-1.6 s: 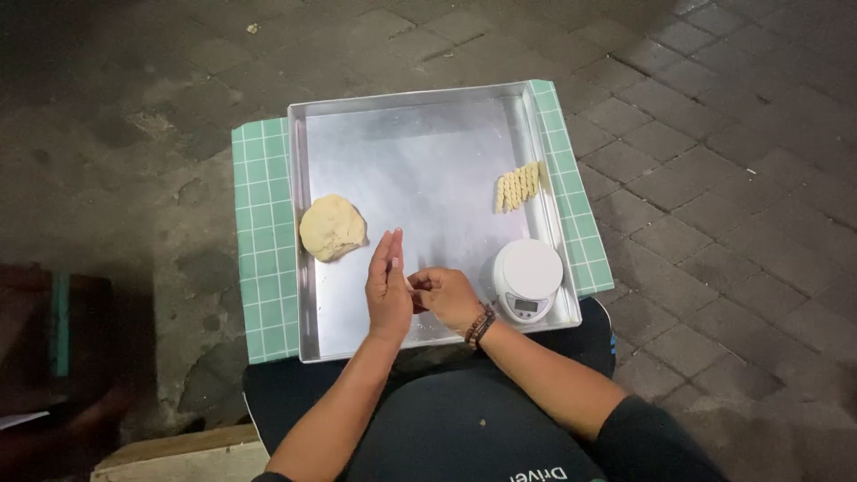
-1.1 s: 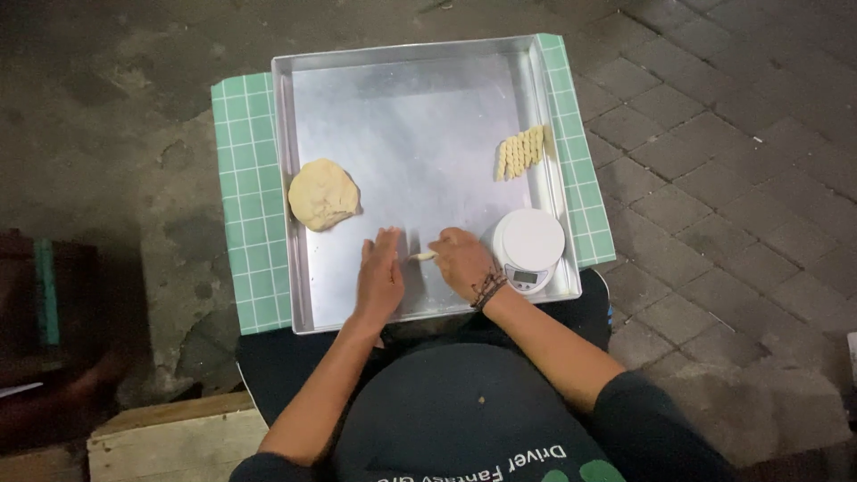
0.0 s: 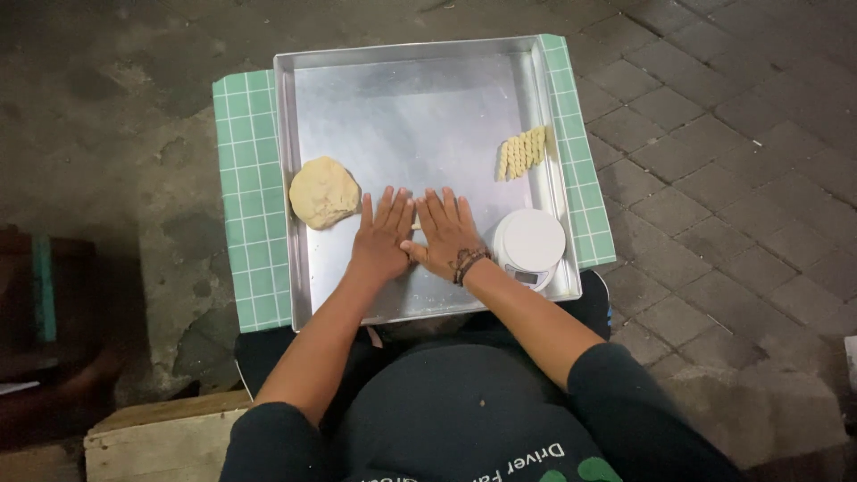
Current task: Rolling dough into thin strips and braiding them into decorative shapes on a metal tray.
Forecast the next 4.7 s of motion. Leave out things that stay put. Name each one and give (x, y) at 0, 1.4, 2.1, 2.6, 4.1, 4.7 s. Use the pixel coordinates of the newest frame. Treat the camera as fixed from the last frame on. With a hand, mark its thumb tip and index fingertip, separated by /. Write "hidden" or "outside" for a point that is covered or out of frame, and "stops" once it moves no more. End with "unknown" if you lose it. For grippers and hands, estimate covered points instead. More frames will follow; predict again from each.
thin dough strip: (415, 226) hidden (410, 227) (419, 242) (416, 225) (425, 253)
left hand: (414, 245)/(410, 203) (421, 298)/(416, 256) (412, 239)/(405, 199) (400, 245)/(397, 241) (427, 249)/(402, 193) (401, 262)/(401, 257)
right hand: (401, 246)/(420, 201) (407, 297)/(420, 251) (407, 227)/(427, 186) (432, 244)/(434, 245) (408, 227)/(429, 184) (442, 253)/(443, 249)

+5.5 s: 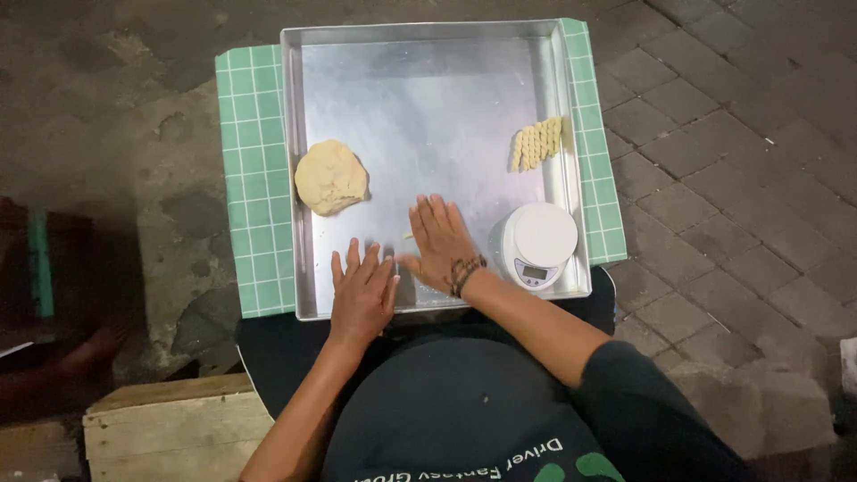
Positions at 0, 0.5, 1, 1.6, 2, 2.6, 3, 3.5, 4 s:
thin dough strip: (420, 236) (421, 218) (422, 203) (436, 261) (432, 260) (422, 244) (419, 225) (432, 221) (430, 244)
left hand: (396, 276)/(391, 257) (393, 275)/(388, 255) (392, 269)/(387, 251) (415, 276)/(421, 258) (416, 269)/(419, 251) (425, 276)/(418, 237) (435, 249)/(408, 190) (414, 228)/(413, 219) (403, 254)/(408, 235)
right hand: (395, 259)/(413, 209) (388, 184)/(405, 147) (430, 206)/(432, 200) (441, 262)/(440, 258) (447, 272)/(440, 253) (420, 269)/(424, 230) (417, 221)/(433, 180) (448, 226)/(448, 217) (450, 252)/(449, 237)

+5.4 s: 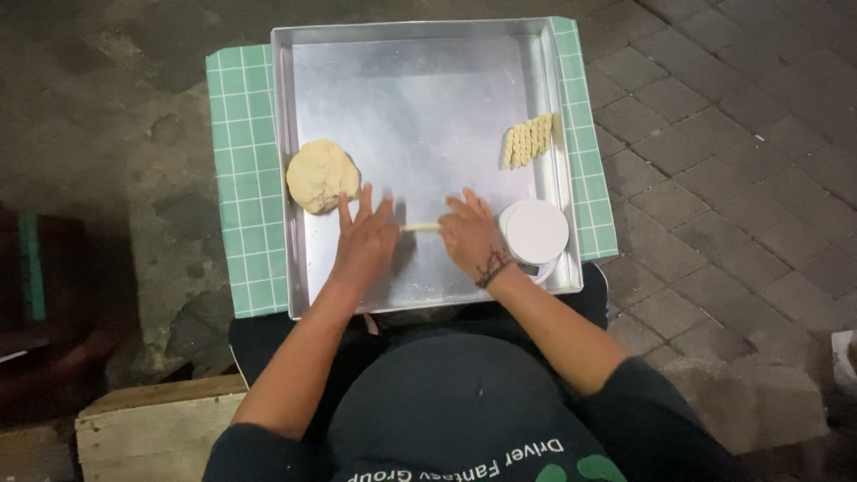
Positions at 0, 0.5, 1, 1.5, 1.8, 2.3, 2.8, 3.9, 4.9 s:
thin dough strip: (420, 228) (420, 241) (421, 214) (421, 215) (424, 243) (424, 238) (420, 213) (424, 248) (427, 215)
left hand: (397, 229)/(394, 226) (418, 278)/(418, 243) (424, 244)/(407, 185) (395, 218)/(390, 211) (395, 244)/(393, 240) (415, 282)/(419, 244) (420, 239)/(410, 191) (407, 264)/(407, 242) (426, 245)/(402, 185)
right hand: (438, 228)/(441, 221) (418, 274)/(423, 245) (411, 222)/(432, 182) (438, 219)/(440, 209) (445, 244)/(447, 238) (416, 279)/(425, 244) (408, 227)/(426, 185) (435, 265)/(435, 243) (424, 230)/(443, 181)

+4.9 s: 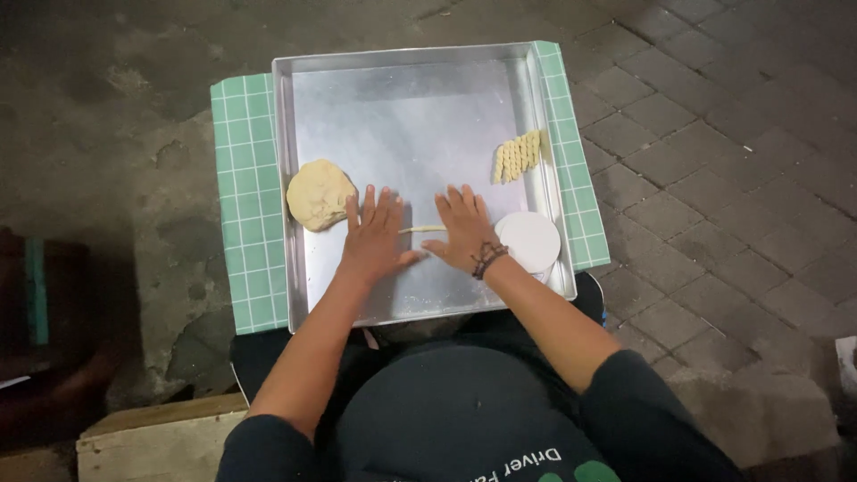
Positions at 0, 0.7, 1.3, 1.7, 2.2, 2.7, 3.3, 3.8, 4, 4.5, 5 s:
thin dough strip: (423, 229) (423, 258) (424, 242) (424, 225) (419, 232) (421, 257) (414, 231) (421, 225) (421, 228) (420, 259) (416, 241)
left hand: (422, 258)/(398, 201) (391, 267)/(393, 252) (427, 274)/(421, 233) (421, 235)/(415, 195) (398, 235)/(394, 226) (405, 284)/(414, 260) (415, 257)/(404, 210) (392, 240)/(391, 228) (394, 237)/(388, 235) (401, 280)/(404, 257) (422, 282)/(413, 223)
right hand: (420, 244)/(438, 196) (443, 261)/(443, 244) (419, 267)/(428, 232) (426, 236)/(432, 197) (436, 235)/(438, 229) (422, 292)/(423, 263) (403, 244)/(424, 204) (441, 233)/(442, 218) (441, 232)/(443, 227) (434, 280)/(432, 259) (413, 257)/(421, 221)

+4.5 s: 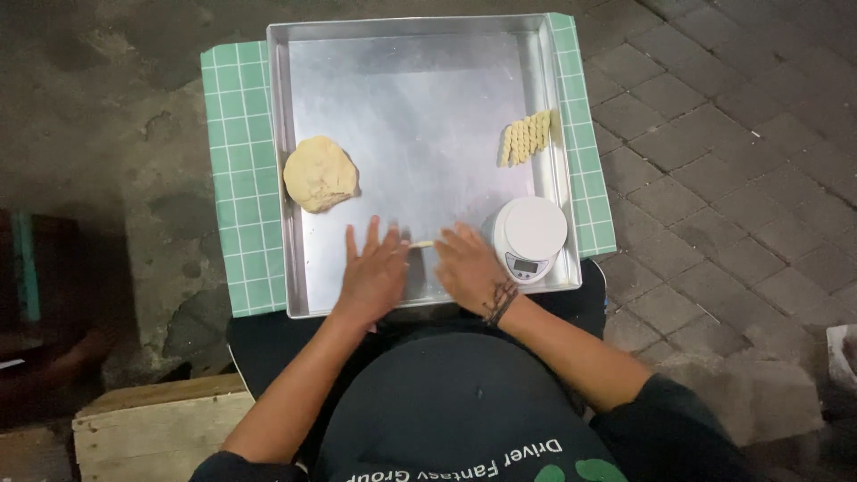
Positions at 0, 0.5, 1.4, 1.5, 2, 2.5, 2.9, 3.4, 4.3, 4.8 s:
thin dough strip: (422, 244) (418, 225) (420, 233) (423, 246) (421, 240) (416, 213) (421, 214) (420, 248) (413, 220) (422, 221)
left hand: (403, 265)/(406, 242) (424, 267)/(416, 207) (389, 237)/(383, 235) (392, 248)/(390, 243) (418, 284)/(417, 248) (420, 251)/(406, 193) (387, 224)/(384, 214) (388, 252)/(387, 246) (421, 248)/(399, 194) (393, 226)/(393, 220)
right hand: (436, 266)/(434, 244) (415, 241)/(424, 204) (447, 233)/(452, 230) (450, 247)/(451, 241) (418, 280)/(421, 244) (410, 228)/(423, 189) (442, 222)/(444, 210) (449, 252)/(448, 241) (404, 227)/(422, 186) (444, 223)/(445, 217)

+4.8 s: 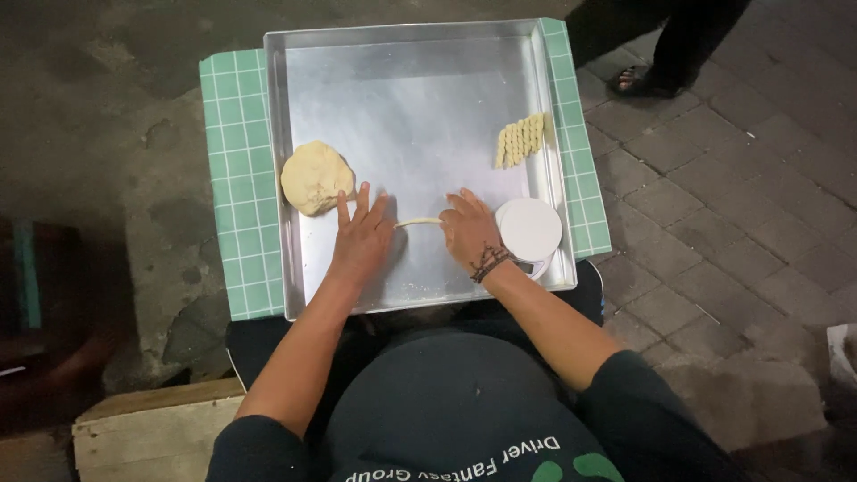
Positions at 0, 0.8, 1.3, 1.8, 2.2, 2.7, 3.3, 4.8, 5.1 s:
thin dough strip: (419, 221) (418, 244) (416, 215) (420, 219) (417, 245) (418, 227) (423, 217) (425, 209) (427, 203)
left hand: (390, 226)/(391, 220) (418, 286)/(415, 249) (424, 243)/(404, 190) (390, 223)/(385, 222) (384, 250)/(387, 242) (415, 271)/(413, 228) (394, 228)/(393, 216) (423, 230)/(415, 190) (425, 238)/(403, 182)
right hand: (441, 223)/(442, 217) (412, 283)/(420, 247) (413, 226)/(423, 184) (443, 222)/(446, 217) (443, 249)/(442, 237) (409, 268)/(421, 227) (441, 228)/(446, 204) (415, 227)/(433, 187) (438, 218)/(446, 180)

